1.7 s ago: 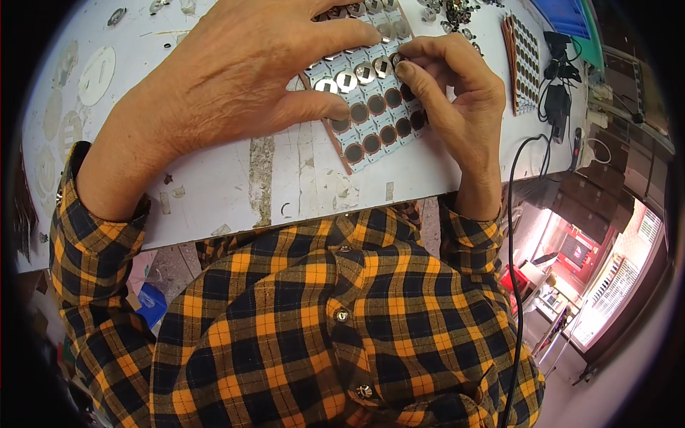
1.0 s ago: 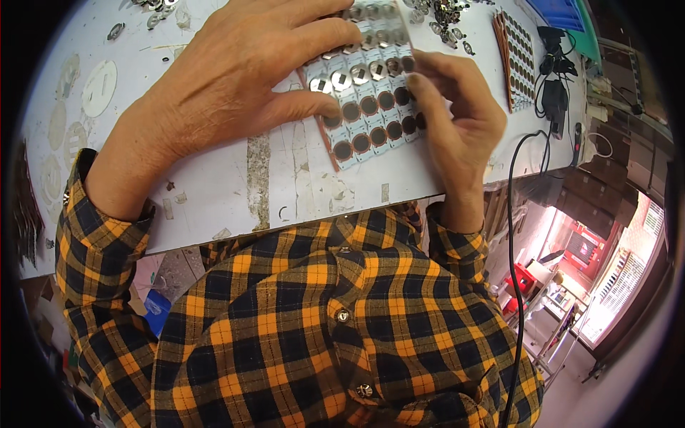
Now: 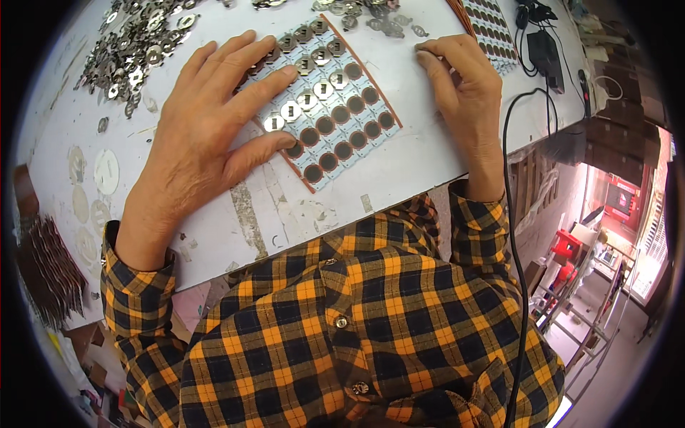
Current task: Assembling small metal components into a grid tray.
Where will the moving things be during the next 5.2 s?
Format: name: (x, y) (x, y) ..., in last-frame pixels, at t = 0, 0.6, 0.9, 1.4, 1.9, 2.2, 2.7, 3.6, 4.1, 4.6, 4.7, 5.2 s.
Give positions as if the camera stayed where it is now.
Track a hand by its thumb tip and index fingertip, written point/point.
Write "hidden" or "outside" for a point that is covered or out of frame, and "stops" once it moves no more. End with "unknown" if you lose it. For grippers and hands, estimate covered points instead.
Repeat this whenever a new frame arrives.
small round metal plate: (420, 52) (359, 68) (356, 70) (354, 69) (351, 71) (354, 72) (353, 73) (332, 48) stops
small round metal plate: hidden hidden hidden hidden hidden hidden hidden (399, 83) (374, 79) (284, 135) (283, 134) (281, 129)
left hand: (281, 139)/(291, 70) (285, 141)/(301, 68) (287, 140)/(306, 71) (312, 186)/(336, 119) (305, 186)/(334, 119) unknown
right hand: (424, 59)/(420, 42) (374, 72)/(364, 57) (369, 76)/(359, 62) (370, 73)/(359, 60) (363, 73)/(361, 66) (366, 77)/(362, 66) (368, 81)/(358, 66) (422, 83)/(424, 71) (385, 78)/(375, 60) (303, 127)/(296, 113) (303, 126)/(296, 114) (309, 126)/(296, 119)

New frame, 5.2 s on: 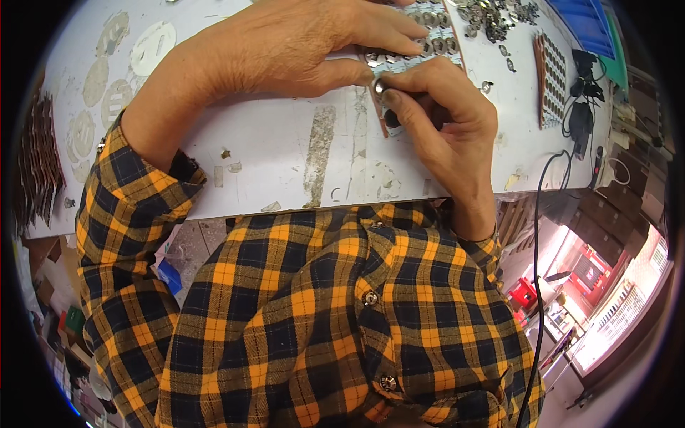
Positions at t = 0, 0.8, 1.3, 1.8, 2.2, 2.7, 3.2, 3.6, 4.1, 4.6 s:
small round metal plate: hidden (485, 86) (404, 83) stops
small round metal plate: hidden hidden hidden hidden hidden (482, 86) (484, 84) (460, 104) (436, 85) (420, 78)
left hand: (370, 68)/(422, 47) (365, 87)/(439, 68) (369, 72)/(417, 43) (373, 72)/(414, 47) (378, 70)/(414, 46) (373, 70)/(411, 46) (371, 68)/(408, 43) (374, 69)/(412, 43) (376, 76)/(416, 43) (373, 75)/(417, 46)
right hand: (396, 96)/(390, 85) (481, 99)/(486, 88) (411, 89)/(412, 77) (412, 87)/(412, 72) (407, 89)/(410, 80) (512, 104)/(516, 89) (484, 101)/(488, 83) (472, 101)/(463, 90) (445, 91)/(435, 76) (430, 77)/(422, 69)

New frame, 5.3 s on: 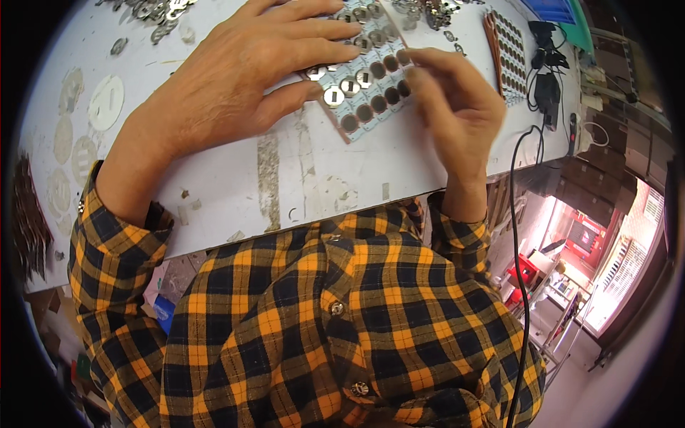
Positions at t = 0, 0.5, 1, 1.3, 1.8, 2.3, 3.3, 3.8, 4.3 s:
small round metal plate: hidden (446, 73) (379, 72) stops
small round metal plate: hidden hidden hidden hidden hidden (463, 60) (448, 93) (443, 74) (386, 107)
left hand: (317, 89)/(352, 49) (314, 82)/(354, 42) (337, 105)/(359, 51) (335, 107)/(352, 49) (312, 104)/(357, 55) (311, 104)/(353, 53) (316, 100)/(359, 54) (316, 99)/(363, 48) (357, 121)/(366, 109)
right hand: (409, 77)/(406, 62) (447, 81)/(447, 68) (392, 73)/(388, 56) (387, 72)/(380, 58) (434, 61)/(435, 47) (467, 59)/(465, 56) (453, 84)/(457, 90) (449, 79)/(444, 71) (389, 106)/(383, 86)

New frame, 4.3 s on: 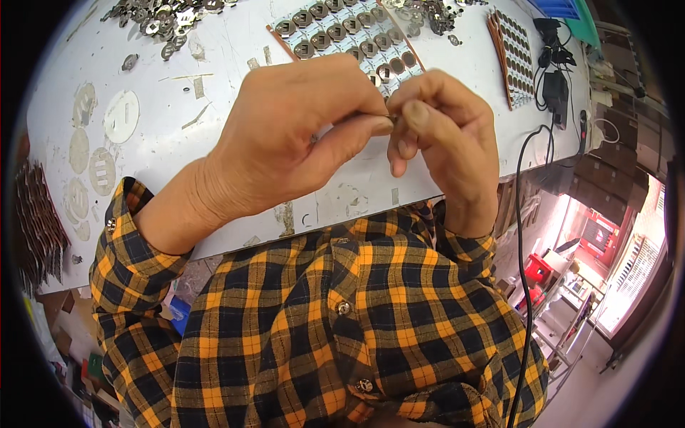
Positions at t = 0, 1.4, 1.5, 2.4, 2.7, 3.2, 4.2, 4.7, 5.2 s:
small round metal plate: (391, 118) (396, 77) (393, 77) stops
small round metal plate: hidden hidden hidden (460, 72) (421, 78) (410, 73) (404, 66) stops
small round metal plate: hidden hidden hidden hidden hidden hidden hidden (413, 100) (343, 135)
left hand: (364, 132)/(371, 121) (346, 151)/(381, 98) (344, 152)/(380, 97) stops
right hand: (394, 116)/(388, 96) (402, 81)/(398, 69) (400, 82)/(394, 72) (461, 71)/(454, 54) (430, 77)/(419, 70) (417, 71)/(413, 66) (423, 38)/(416, 22) (427, 98)/(413, 88) (365, 130)/(357, 118)

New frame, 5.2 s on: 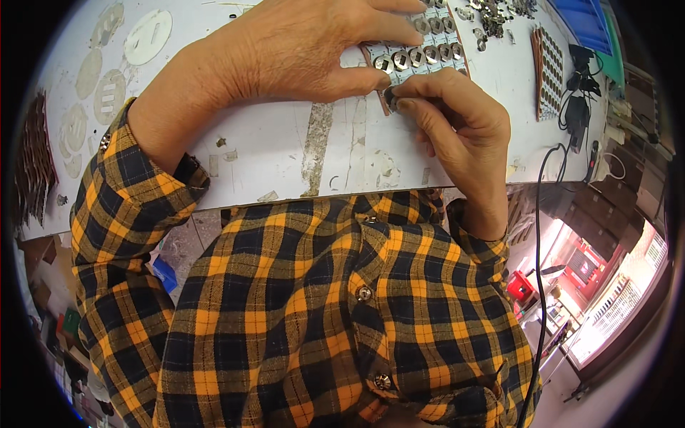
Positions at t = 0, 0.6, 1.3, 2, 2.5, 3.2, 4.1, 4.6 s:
small round metal plate: hidden hidden (488, 58) (465, 92) (412, 90) stops
small round metal plate: hidden hidden hidden hidden hidden hidden (470, 77) (433, 87)
left hand: (381, 74)/(419, 33) (377, 75)/(416, 37) (382, 76)/(420, 34) (381, 77)/(418, 34) (394, 83)/(441, 42) (354, 61)/(415, 36) (379, 77)/(418, 35) (380, 78)/(419, 36)
right hand: (408, 102)/(403, 89) (405, 108)/(396, 90) (488, 64)/(488, 53) (465, 96)/(463, 80) (418, 96)/(420, 82) (468, 51)/(462, 32) (481, 72)/(470, 64) (440, 87)/(438, 74)

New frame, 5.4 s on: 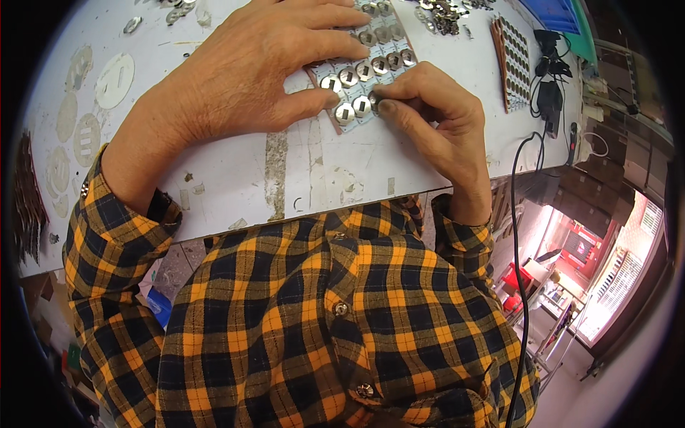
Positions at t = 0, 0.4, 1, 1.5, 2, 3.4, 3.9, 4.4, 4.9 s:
small round metal plate: hidden (434, 37) (430, 87) (389, 94) stops
small round metal plate: hidden hidden hidden hidden hidden (424, 85) (406, 90) (408, 89) (403, 92)
left hand: (333, 96)/(364, 48) (345, 92)/(387, 58) (328, 96)/(362, 48) (338, 89)/(378, 47) (338, 96)/(364, 48) unknown
right hand: (389, 103)/(382, 89) (438, 48)/(437, 33) (440, 92)/(431, 78) (406, 93)/(393, 87) (401, 93)/(396, 83) (436, 85)/(423, 74) (413, 91)/(410, 79) (409, 98)/(417, 77) (408, 99)/(411, 84)

